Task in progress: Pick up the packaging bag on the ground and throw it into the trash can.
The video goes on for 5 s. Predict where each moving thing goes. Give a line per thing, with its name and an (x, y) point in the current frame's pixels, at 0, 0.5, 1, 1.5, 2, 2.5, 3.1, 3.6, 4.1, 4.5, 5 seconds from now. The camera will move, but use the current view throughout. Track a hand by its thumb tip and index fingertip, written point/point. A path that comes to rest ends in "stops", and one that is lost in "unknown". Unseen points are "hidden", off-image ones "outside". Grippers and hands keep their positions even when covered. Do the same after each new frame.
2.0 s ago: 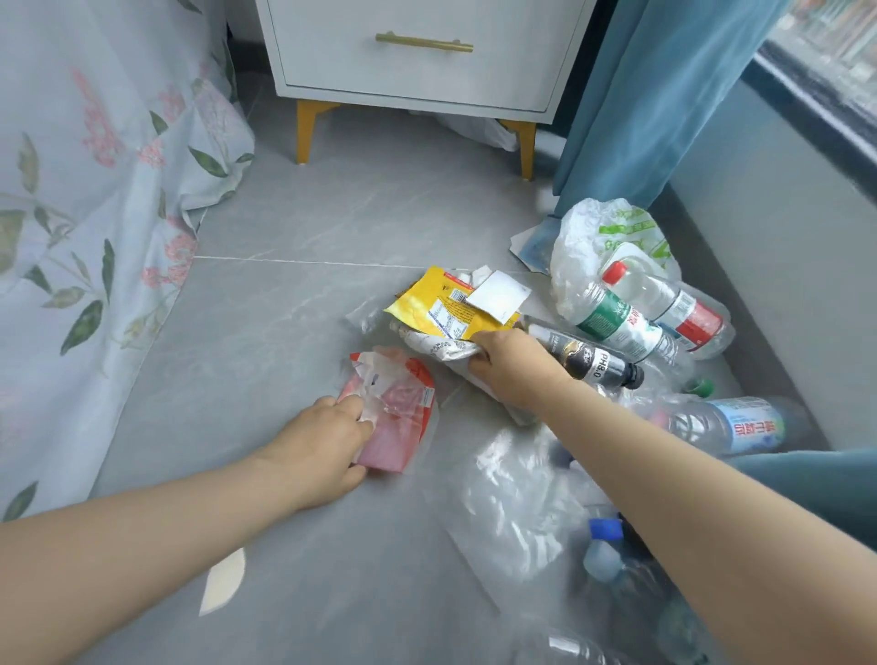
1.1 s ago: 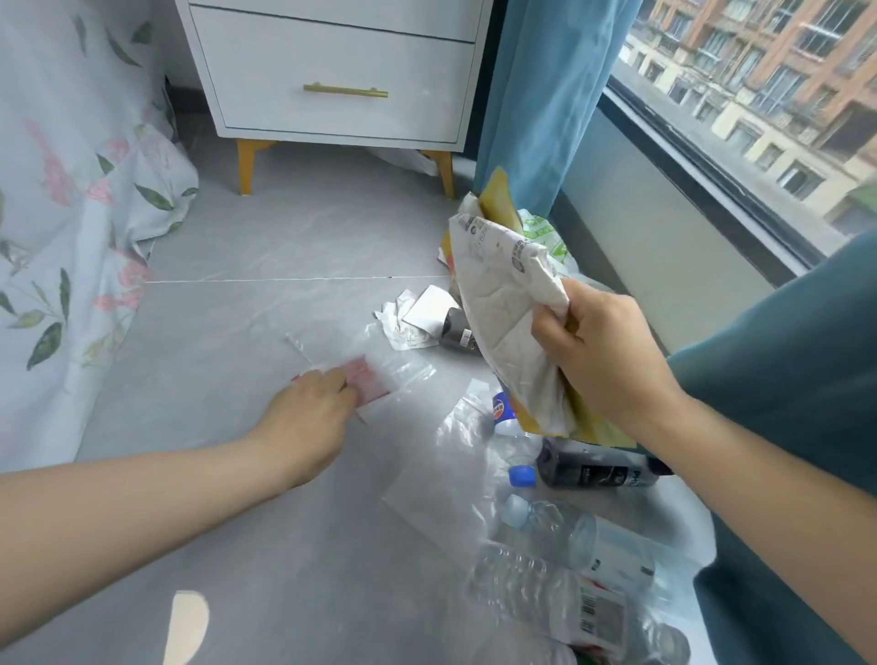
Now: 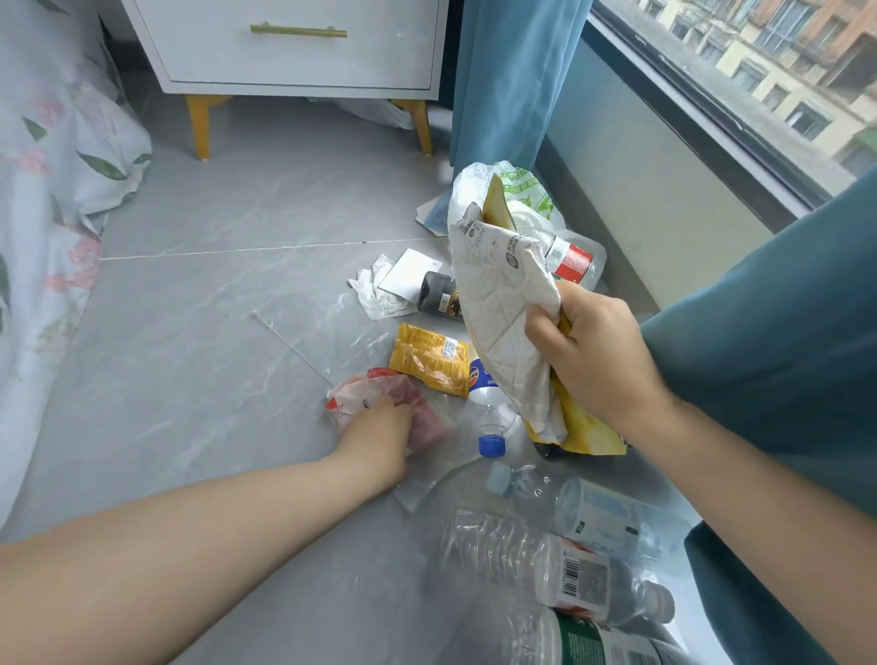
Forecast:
white and yellow packaging bags: (510, 315) (501, 313) (494, 337) (491, 327) stops
pink and clear wrapper: (391, 404) (344, 361) (342, 347) (362, 365) (362, 378) (358, 395) (324, 382) (359, 376) (366, 401) (364, 408) (368, 417)
clear zip bag: (438, 459) (364, 402) (377, 366) (402, 344) (403, 347) (398, 356) (385, 393) (380, 422) (384, 415) (385, 421) (392, 412)
left hand: (401, 451)/(399, 423) (328, 377)/(322, 380) (330, 350)/(322, 343) (333, 330)/(325, 333) (343, 340)/(360, 307) (356, 352)/(365, 355) (412, 316)/(377, 307) (395, 379)/(354, 293) (395, 376)/(421, 316) (395, 379)/(401, 357) (395, 382)/(416, 344)
right hand: (541, 306)/(568, 328) (532, 304)/(562, 323) (512, 315)/(543, 329) (512, 310)/(544, 323) (503, 305)/(532, 324) (503, 304)/(531, 325) (506, 302)/(540, 321) (507, 304)/(538, 323) stops

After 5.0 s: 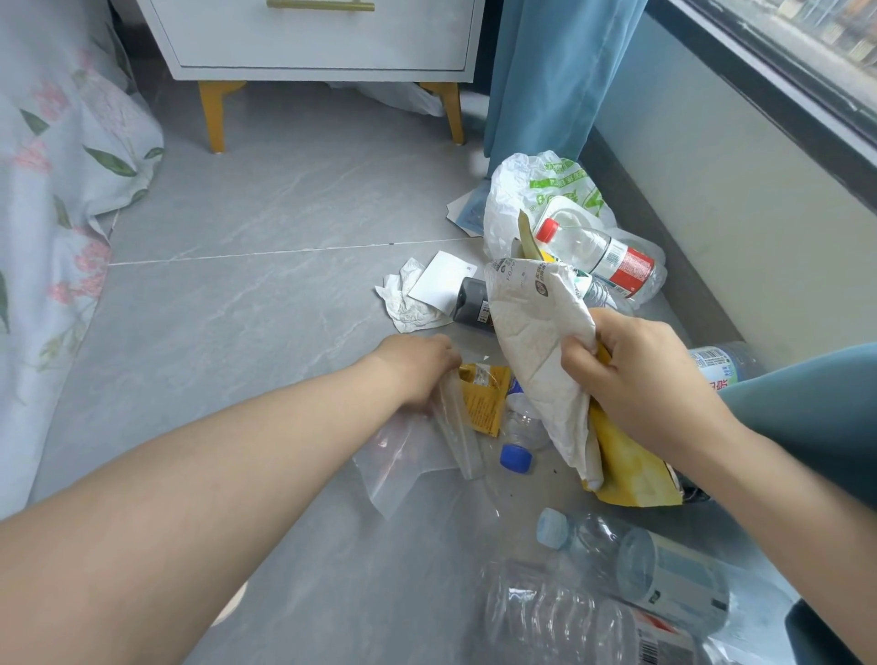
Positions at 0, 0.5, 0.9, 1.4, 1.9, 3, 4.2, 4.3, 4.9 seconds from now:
white and yellow packaging bags: (548, 357) (563, 358) (592, 191) hidden hidden hidden hidden hidden hidden
pink and clear wrapper: (397, 446) (354, 485) (337, 381) hidden hidden hidden hidden hidden hidden
clear zip bag: (425, 441) (399, 449) (400, 290) hidden hidden hidden hidden hidden hidden
small orange snack packet: (480, 395) (410, 389) outside hidden hidden hidden hidden hidden hidden
left hand: (428, 406)/(450, 362) (380, 399)/(350, 403) (353, 249)/(310, 265) unknown
right hand: (571, 336)/(609, 360) (599, 333)/(653, 356) (636, 172)/(718, 178) unknown

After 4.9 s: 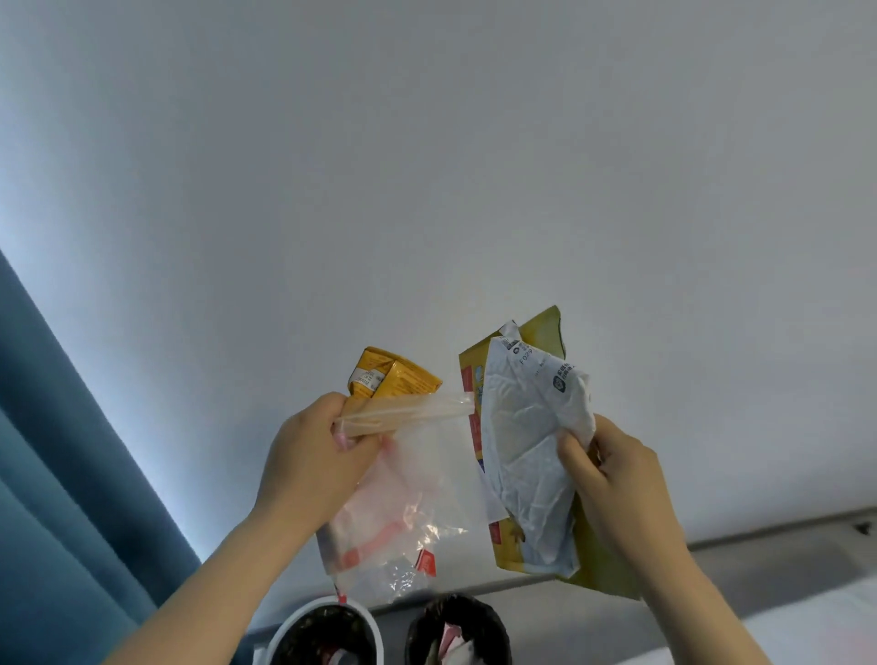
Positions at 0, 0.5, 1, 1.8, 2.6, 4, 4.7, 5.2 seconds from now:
white and yellow packaging bags: (532, 446) (547, 460) (543, 481) (480, 549) (457, 585) (432, 591) (474, 584) (474, 584)
pink and clear wrapper: (377, 518) (424, 537) (435, 607) outside outside outside outside (481, 640)
clear zip bag: (425, 459) (455, 510) (450, 588) (432, 660) outside (400, 664) (463, 664) (465, 651)
small orange snack packet: (391, 380) (437, 441) (437, 526) (415, 601) (408, 626) (390, 608) (457, 611) hidden
left hand: (381, 422)/(366, 429) (425, 472)/(417, 473) (427, 547)/(418, 552) (406, 623)/(396, 621) (397, 649)/(391, 645) (377, 634)/(372, 627) (447, 628)/(438, 617) (451, 639)/(443, 623)
right hand: (556, 425)/(555, 448) (564, 481)/(577, 504) (552, 551)/(552, 548) (496, 627)/(499, 626) (465, 664)/(477, 653) outside/(441, 656) (486, 655)/(489, 643) (491, 660)/(493, 650)

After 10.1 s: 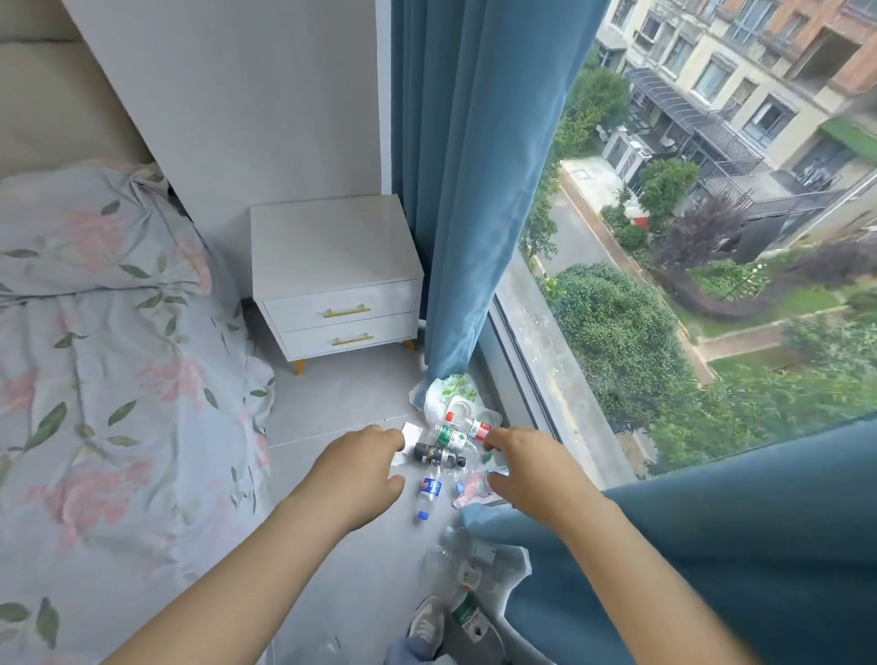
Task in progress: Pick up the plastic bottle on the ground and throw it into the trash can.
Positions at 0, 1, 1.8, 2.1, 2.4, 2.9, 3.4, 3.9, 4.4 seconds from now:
blue-label Pepsi bottle: (429, 494) (429, 494) (429, 494) (429, 494) (432, 491) (421, 489) (427, 471) (430, 476) (420, 483)
left hand: (400, 469)/(398, 450) (405, 455)/(406, 448) (413, 484)/(409, 472) (431, 495)/(424, 479) (439, 495)/(430, 472) (417, 501)/(416, 483) (422, 482)/(422, 467) (423, 486)/(429, 469) (419, 494)/(416, 479)
right hand: (495, 470)/(486, 446) (448, 462)/(447, 455) (459, 468)/(457, 460) (474, 482)/(473, 465) (483, 495)/(488, 467) (480, 496)/(484, 479) (468, 498)/(483, 478) (480, 471)/(494, 469) (466, 471)/(482, 472)

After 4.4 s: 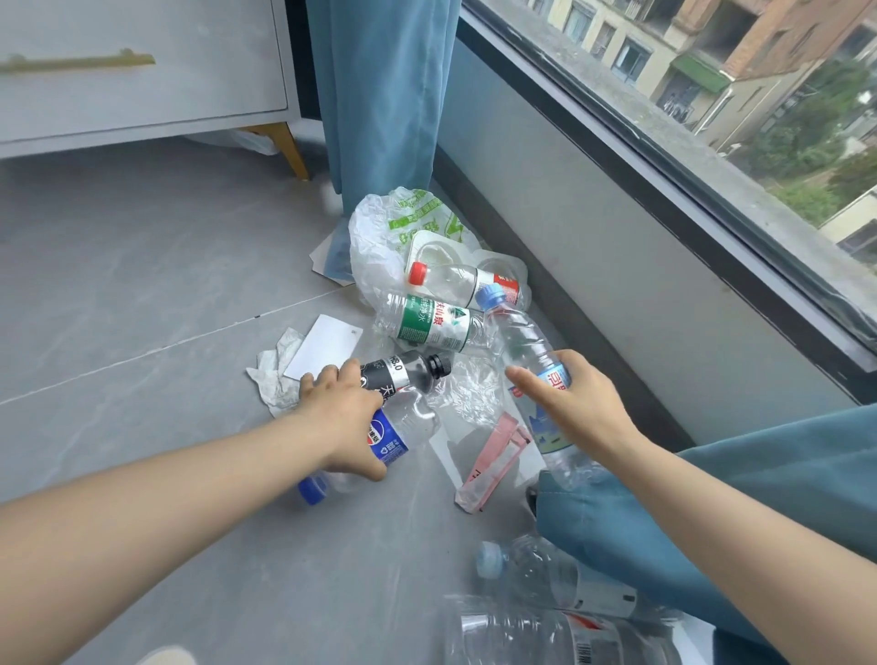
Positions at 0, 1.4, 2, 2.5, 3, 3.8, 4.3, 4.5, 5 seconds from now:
blue-label Pepsi bottle: (381, 439) (359, 426) (352, 335) outside hidden hidden hidden hidden hidden
water bottle with light blue cap: (537, 377) (502, 372) (541, 294) outside hidden hidden hidden hidden hidden
black-label bottle: (391, 376) (382, 372) (318, 382) (318, 382) (318, 382) hidden hidden hidden hidden
left hand: (384, 468)/(367, 429) (379, 460)/(344, 411) (388, 364)/(341, 312) outside unknown
right hand: (510, 366)/(540, 366) (478, 387)/(509, 364) (508, 292)/(542, 309) outside unknown

